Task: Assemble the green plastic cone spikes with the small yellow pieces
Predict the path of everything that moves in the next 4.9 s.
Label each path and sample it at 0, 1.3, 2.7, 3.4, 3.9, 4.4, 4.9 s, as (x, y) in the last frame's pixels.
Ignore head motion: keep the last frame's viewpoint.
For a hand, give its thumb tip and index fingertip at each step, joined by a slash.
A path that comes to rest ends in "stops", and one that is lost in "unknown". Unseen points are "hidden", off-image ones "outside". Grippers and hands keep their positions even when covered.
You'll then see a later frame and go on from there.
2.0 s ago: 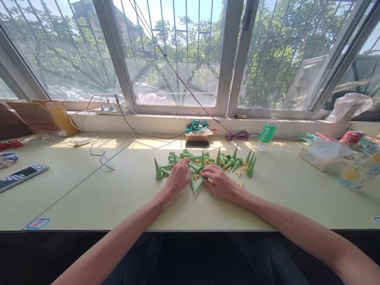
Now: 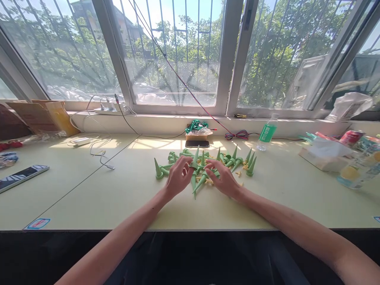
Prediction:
green plastic cone spike: (195, 159) (204, 161) (204, 163) (208, 164) (205, 162) (200, 158) (197, 156)
small yellow plastic piece: hidden hidden hidden hidden (210, 169) (206, 164) (205, 162)
left hand: (192, 166)/(193, 165) (183, 169)/(191, 164) (188, 168)/(195, 163) (214, 175)/(212, 173) (212, 172)/(209, 171) (208, 165)/(205, 167) (207, 164)/(202, 164)
right hand: (208, 170)/(205, 162) (208, 170)/(207, 164) (207, 172)/(206, 165) (209, 168)/(210, 163) (214, 163)/(211, 163) (209, 168)/(206, 164) (211, 166)/(207, 165)

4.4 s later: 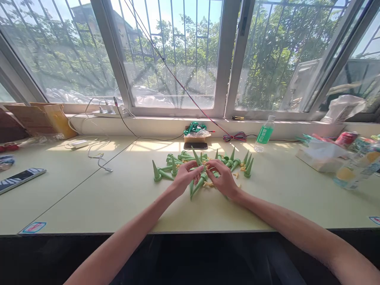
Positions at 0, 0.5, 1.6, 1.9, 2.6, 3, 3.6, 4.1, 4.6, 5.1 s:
green plastic cone spike: (198, 160) (196, 158) (203, 166) (201, 161) (201, 161) (201, 162) (203, 164) (203, 164) (203, 166) (203, 167)
left hand: (206, 167)/(204, 169) (205, 166)/(200, 166) (208, 176)/(206, 171) (208, 172)/(203, 169) (208, 172)/(202, 169) (208, 172)/(203, 169) (207, 172)/(204, 168) (208, 172)/(206, 166) (207, 175)/(207, 163) (207, 176)/(207, 164)

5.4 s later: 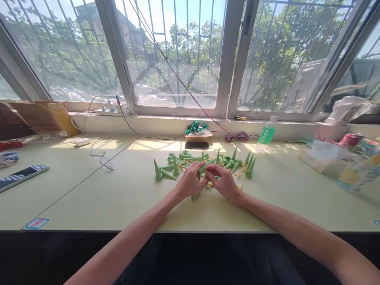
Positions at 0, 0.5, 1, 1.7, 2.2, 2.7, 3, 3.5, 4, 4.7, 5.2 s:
right hand: (207, 173)/(205, 172) (206, 176)/(204, 174) (206, 176)/(204, 176) (204, 181)/(200, 184) (205, 181)/(202, 185) (206, 181)/(202, 185) (206, 182)/(203, 186) (205, 183)/(204, 185) (205, 183)/(208, 183) (206, 177)/(210, 173) (206, 176)/(208, 176)

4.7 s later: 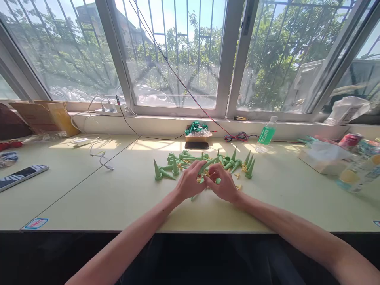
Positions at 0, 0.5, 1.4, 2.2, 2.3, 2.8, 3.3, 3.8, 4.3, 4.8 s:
green plastic cone spike: (205, 167) (205, 166) (205, 167) (208, 161) (208, 160) (208, 159) (208, 164) (210, 165) (208, 171) (209, 175)
left hand: (204, 178)/(209, 163) (205, 177)/(209, 163) (206, 177)/(209, 164) (208, 173)/(210, 158) (204, 169)/(209, 157) (205, 170)/(207, 164) (208, 173)/(208, 166) (204, 166)/(203, 170) (204, 165)/(204, 185) (207, 167)/(200, 183)
right hand: (206, 177)/(210, 174) (206, 176)/(208, 176) (209, 173)/(208, 179) (211, 168)/(211, 174) (212, 167)/(211, 173) (214, 166)/(213, 173) (214, 166)/(215, 175) (218, 164)/(217, 171) (214, 168)/(213, 174) (215, 167)/(213, 172)

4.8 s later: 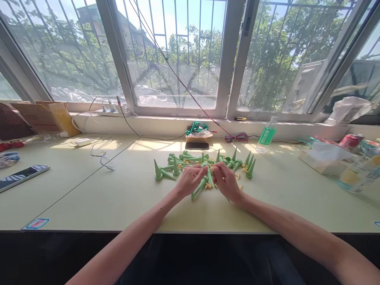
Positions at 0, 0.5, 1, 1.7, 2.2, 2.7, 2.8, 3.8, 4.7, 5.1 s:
green plastic cone spike: (210, 176) (209, 172) (210, 170) (210, 170) (210, 171) (208, 166) (208, 166) (208, 167) (212, 166) (209, 173)
left hand: (208, 168)/(201, 184) (213, 177)/(209, 176) (208, 175)/(212, 169) (205, 164)/(205, 179) (208, 169)/(204, 181) (211, 176)/(212, 171) (211, 177)/(213, 171) (211, 176)/(211, 168) (207, 168)/(205, 168) (206, 164)/(205, 185)
right hand: (215, 168)/(214, 173) (215, 168)/(215, 175) (216, 167)/(217, 176) (217, 167)/(216, 173) (216, 168)/(214, 173) (216, 167)/(217, 174) (215, 167)/(216, 175) (215, 167)/(217, 177) (220, 164)/(220, 176) (215, 169)/(218, 179)

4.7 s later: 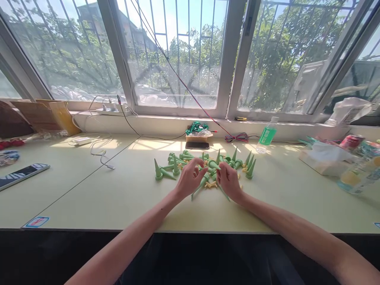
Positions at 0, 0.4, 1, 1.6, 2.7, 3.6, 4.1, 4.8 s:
green plastic cone spike: (213, 165) (210, 173) (208, 179) (212, 167) (211, 172) (210, 168) (208, 169) (209, 177)
left hand: (208, 168)/(205, 168) (206, 164)/(205, 185) (211, 171)/(204, 181) (209, 169)/(207, 173) (211, 172)/(209, 181) (209, 173)/(209, 167) (203, 161)/(206, 179) (210, 170)/(205, 177)

